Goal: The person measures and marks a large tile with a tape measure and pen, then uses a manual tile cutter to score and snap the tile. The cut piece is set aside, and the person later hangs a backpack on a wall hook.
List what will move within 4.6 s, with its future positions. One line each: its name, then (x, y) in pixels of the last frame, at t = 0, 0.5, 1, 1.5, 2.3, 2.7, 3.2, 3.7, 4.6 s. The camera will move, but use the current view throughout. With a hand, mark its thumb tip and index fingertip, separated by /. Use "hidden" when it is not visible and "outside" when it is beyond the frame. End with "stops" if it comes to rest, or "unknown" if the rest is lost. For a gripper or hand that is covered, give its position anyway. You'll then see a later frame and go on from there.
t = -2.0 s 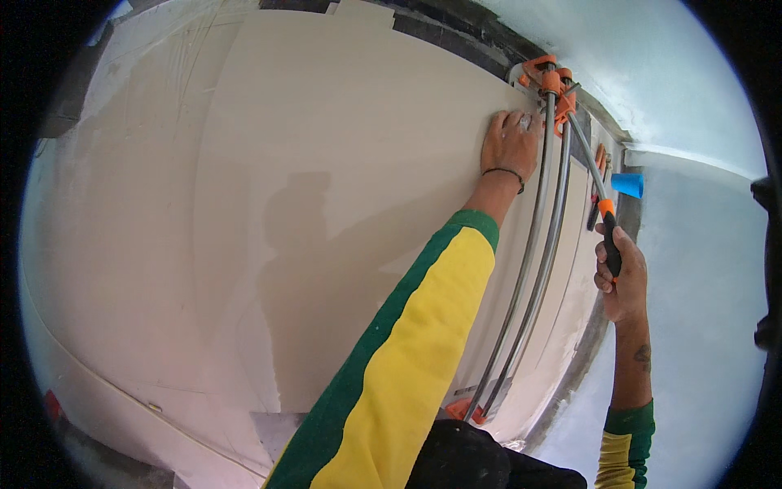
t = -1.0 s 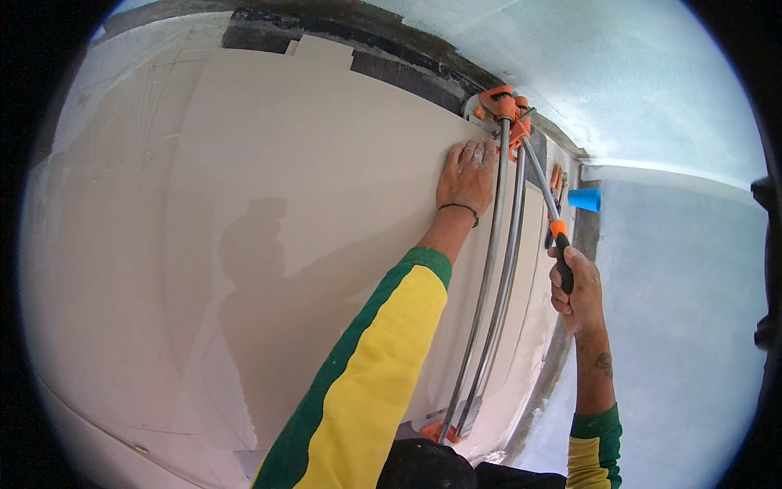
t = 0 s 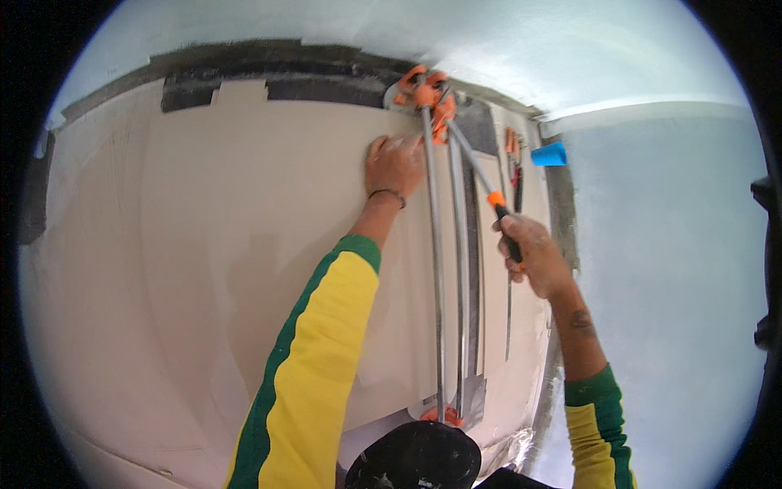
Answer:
large beige tile: (299, 238) (291, 280) (296, 288) (298, 294) (303, 287) (307, 286) (277, 282) stops
tile cutter sliding handle: (496, 199) (496, 372) (474, 420) (475, 418) (473, 417) (472, 416) (468, 423) (468, 426) (484, 291)
left hand: (417, 148)/(417, 135) (434, 279)/(430, 272) (434, 397)/(434, 392) (437, 406)/(438, 401) (436, 408)/(438, 402) (436, 410)/(437, 405) (388, 276)/(381, 263) (352, 159)/(347, 131) (353, 176)/(350, 146)
right hand: (505, 221)/(498, 236) (505, 380)/(496, 380) (496, 473)/(492, 475) outside outside outside (496, 487)/outside (473, 463)/(471, 469) (478, 302)/(479, 319)

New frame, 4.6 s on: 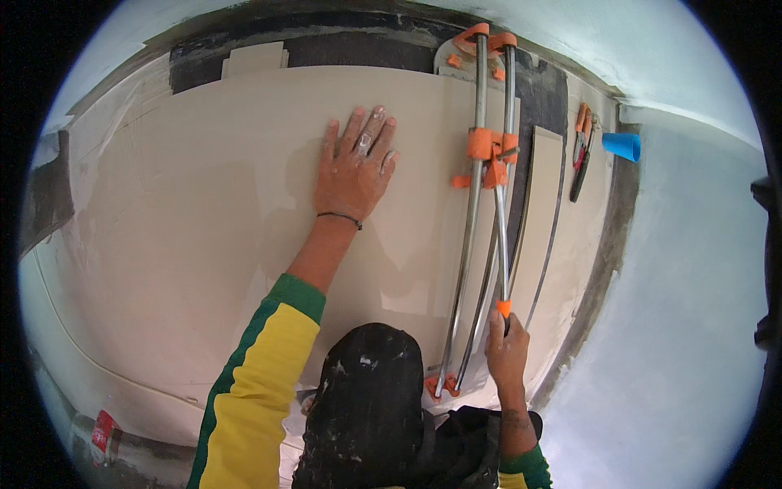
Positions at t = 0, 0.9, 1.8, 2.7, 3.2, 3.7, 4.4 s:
large beige tile: (312, 208) (312, 208) (312, 208) (314, 195) (305, 180) (306, 183) (301, 166)
tile cutter sliding handle: (503, 306) (526, 235) (527, 203) (501, 183) (501, 183) (501, 183) (501, 192)
right hand: (496, 310)/(495, 321) (521, 243)/(523, 273) (514, 204)/(516, 242) (487, 280)/(487, 272) (474, 280)/(474, 274) (478, 284)/(477, 276) (492, 226)/(493, 220)

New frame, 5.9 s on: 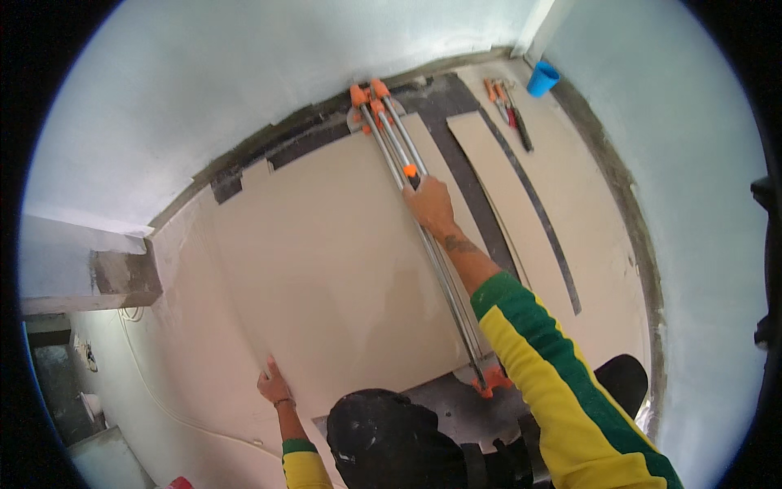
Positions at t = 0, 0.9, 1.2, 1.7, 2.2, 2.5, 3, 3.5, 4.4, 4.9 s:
large beige tile: (342, 263) (330, 272) (333, 268) (338, 265) (350, 257) (343, 273) (289, 352) outside outside hidden
narrow beige tile strip: (450, 214) (495, 231) (519, 222) (519, 226) stops
left hand: (269, 356)/(273, 380) (264, 355)/(271, 376) (265, 349)/(270, 372) (258, 335)/(264, 348) (231, 249)/(236, 255) (224, 263)/(233, 275) (140, 329)/(151, 337) (150, 438)/(166, 428) outside outside
right hand: (404, 184)/(419, 189) (513, 236)/(518, 250) (538, 221)/(543, 232) (542, 224)/(551, 234) (424, 366)/(417, 370) (421, 373)/(416, 375) (402, 458)/(394, 447) unknown

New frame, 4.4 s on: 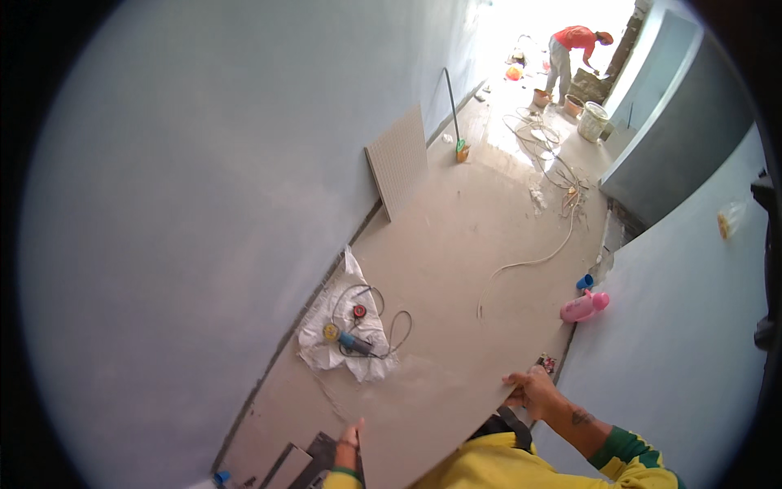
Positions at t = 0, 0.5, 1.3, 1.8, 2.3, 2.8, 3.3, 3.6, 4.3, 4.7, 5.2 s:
large beige tile: (428, 397) (480, 300) (434, 222) (427, 216) (421, 216) (402, 214) (384, 195) stops
left hand: (361, 418)/(368, 424) (399, 289)/(407, 294) (395, 219)/(400, 224) (395, 210)/(398, 219) (390, 214)/(394, 219) (377, 204)/(381, 204) (373, 205)/(378, 218) (377, 177)/(375, 188) (456, 97)/(455, 103) (465, 89)/(464, 94) (513, 84)/(510, 88)
right hand: (505, 378)/(502, 378) (524, 204)/(521, 210) (456, 123)/(456, 130) (441, 125)/(443, 129) (432, 125)/(434, 130) (417, 122)/(421, 126) (435, 113)/(432, 109) (467, 88)/(462, 87) (532, 136)/(533, 149) (531, 118)/(534, 131) (559, 129)/(557, 141)

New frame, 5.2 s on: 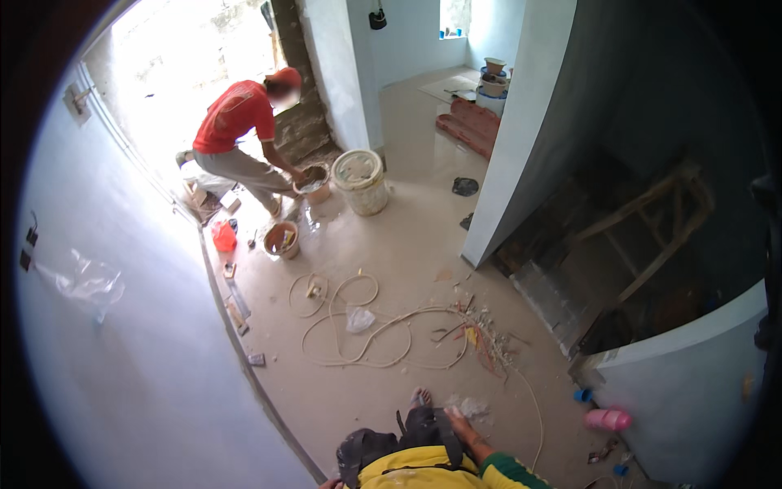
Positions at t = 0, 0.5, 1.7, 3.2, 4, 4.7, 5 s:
left hand: (341, 482)/(340, 478) (325, 336)/(325, 338) (370, 85)/(377, 87) (519, 216)/(524, 216) (669, 242)/(673, 245) (734, 238)/(736, 240) (734, 323)/(732, 328)
right hand: (447, 409)/(453, 407) (423, 306)/(415, 298) (372, 96)/(373, 99) (504, 242)/(501, 241) (633, 299)/(630, 304) (698, 275)/(698, 277) (717, 295)/(718, 297)

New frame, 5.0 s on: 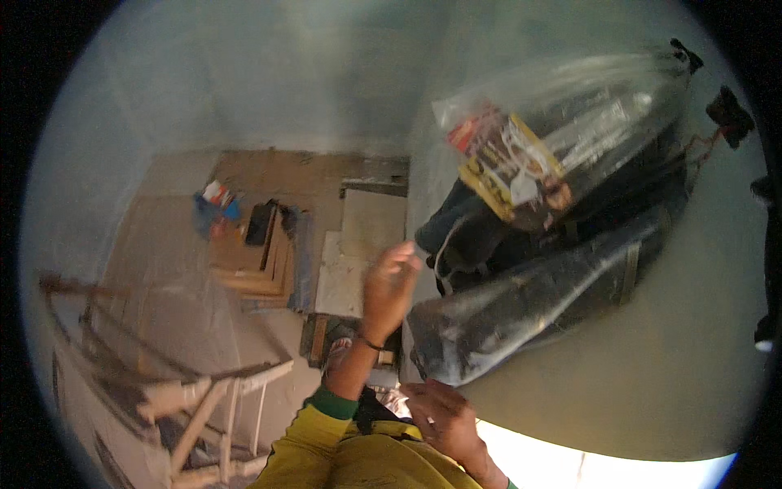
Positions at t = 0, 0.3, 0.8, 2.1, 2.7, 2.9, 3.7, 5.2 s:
clear plastic bag with packets: (550, 141) (550, 141) (550, 141) (560, 139) (561, 159) (559, 141) (569, 325) (469, 412)
dark gray jeans: (538, 293) (549, 289) (556, 314) (571, 232) stops
gray-blue denim garment: (464, 226) (464, 226) (464, 226) (502, 200) (474, 82) (474, 82) (582, 95) (472, 67)
left hand: (417, 264)/(413, 249) (480, 335)/(490, 318) (455, 232)/(448, 199) (412, 252)/(429, 248) (540, 77)/(549, 51) (556, 67)/(575, 54) (647, 62)/(641, 56) outside
right hand: (413, 406)/(407, 391) (471, 293)/(478, 280) (525, 352)/(523, 341) (480, 180)/(483, 162) (653, 70)/(663, 99) (663, 47)/(675, 71) (685, 268)/(657, 258) (551, 451)/(523, 449)

